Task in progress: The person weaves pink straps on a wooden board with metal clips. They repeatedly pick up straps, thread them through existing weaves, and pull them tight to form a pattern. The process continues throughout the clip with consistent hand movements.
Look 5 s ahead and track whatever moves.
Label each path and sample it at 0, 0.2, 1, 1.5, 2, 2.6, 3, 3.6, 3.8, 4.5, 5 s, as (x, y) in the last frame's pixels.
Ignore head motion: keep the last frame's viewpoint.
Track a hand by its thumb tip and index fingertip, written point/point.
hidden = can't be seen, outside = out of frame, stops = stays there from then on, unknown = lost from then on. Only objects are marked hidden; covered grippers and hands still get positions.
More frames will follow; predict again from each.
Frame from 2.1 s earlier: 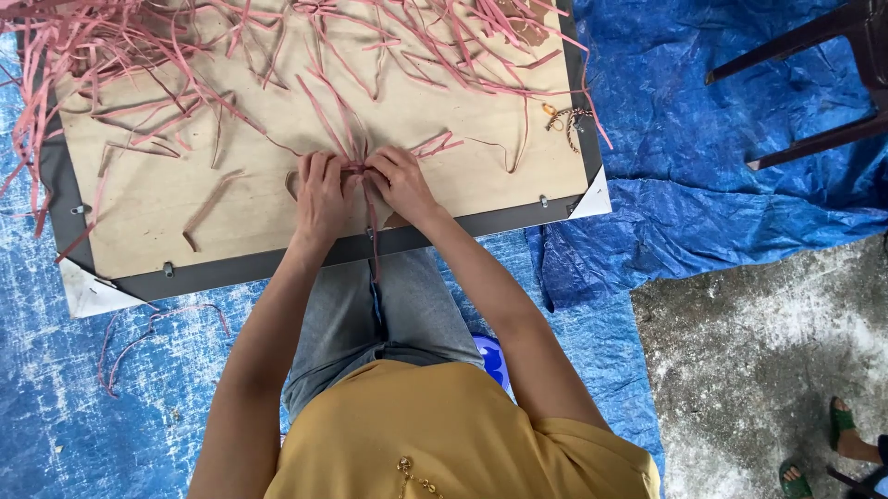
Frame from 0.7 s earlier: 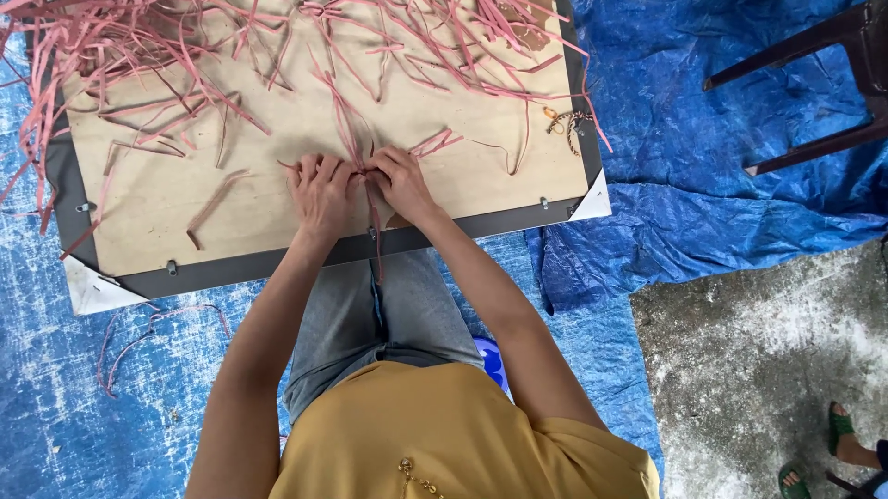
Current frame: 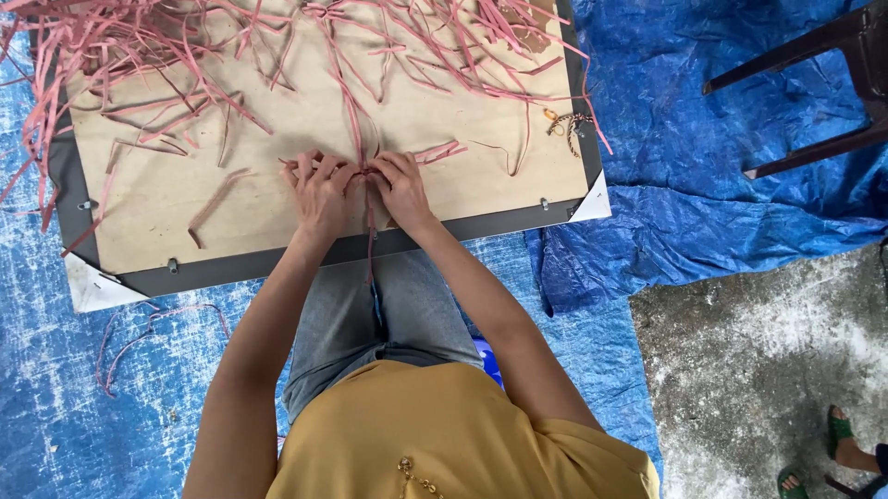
left hand: (363, 172)/(355, 172) (363, 173)/(354, 173) (347, 151)/(347, 144) (353, 138)/(348, 138) (322, 168)/(326, 168) (331, 142)/(324, 154) (327, 149)/(324, 158) (320, 151)/(316, 157) (341, 168)/(340, 167) (351, 172)/(352, 166) (356, 170)/(352, 170)

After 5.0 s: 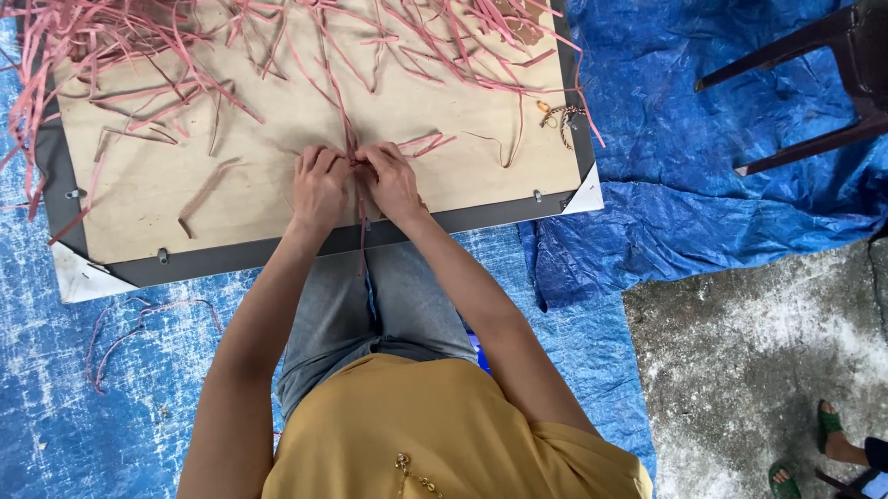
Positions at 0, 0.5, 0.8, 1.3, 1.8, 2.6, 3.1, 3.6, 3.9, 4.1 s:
right hand: (360, 164)/(358, 159) (366, 162)/(366, 159) (351, 152)/(346, 151) (332, 123)/(336, 117) (362, 117)/(357, 99) (338, 115)/(339, 103) (390, 72)/(381, 69) (407, 24)/(399, 14) outside outside

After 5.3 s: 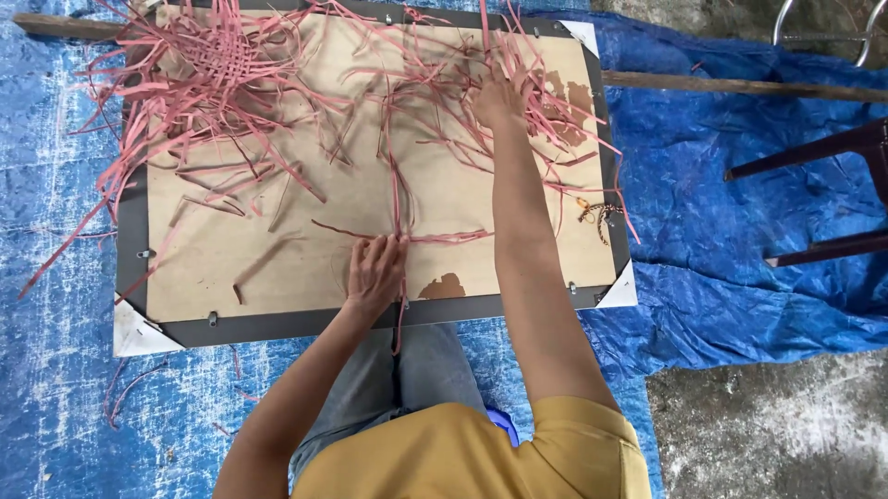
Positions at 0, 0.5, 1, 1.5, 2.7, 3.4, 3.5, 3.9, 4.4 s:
single pink strap: (486, 49) (452, 129) (415, 218) (397, 209) (390, 196) (392, 196) (398, 189) (398, 196) (409, 204)
left hand: (395, 248)/(404, 237) (399, 259)/(406, 243) (401, 265)/(406, 245) (407, 269)/(406, 244) stops
right hand: (473, 88)/(487, 66) (529, 91)/(519, 79) (417, 215)/(410, 211) (398, 209)/(393, 205) (400, 202)/(392, 202) (394, 202)/(391, 195) (401, 194)/(397, 191) (399, 198)/(393, 198) (410, 204)/(403, 202)

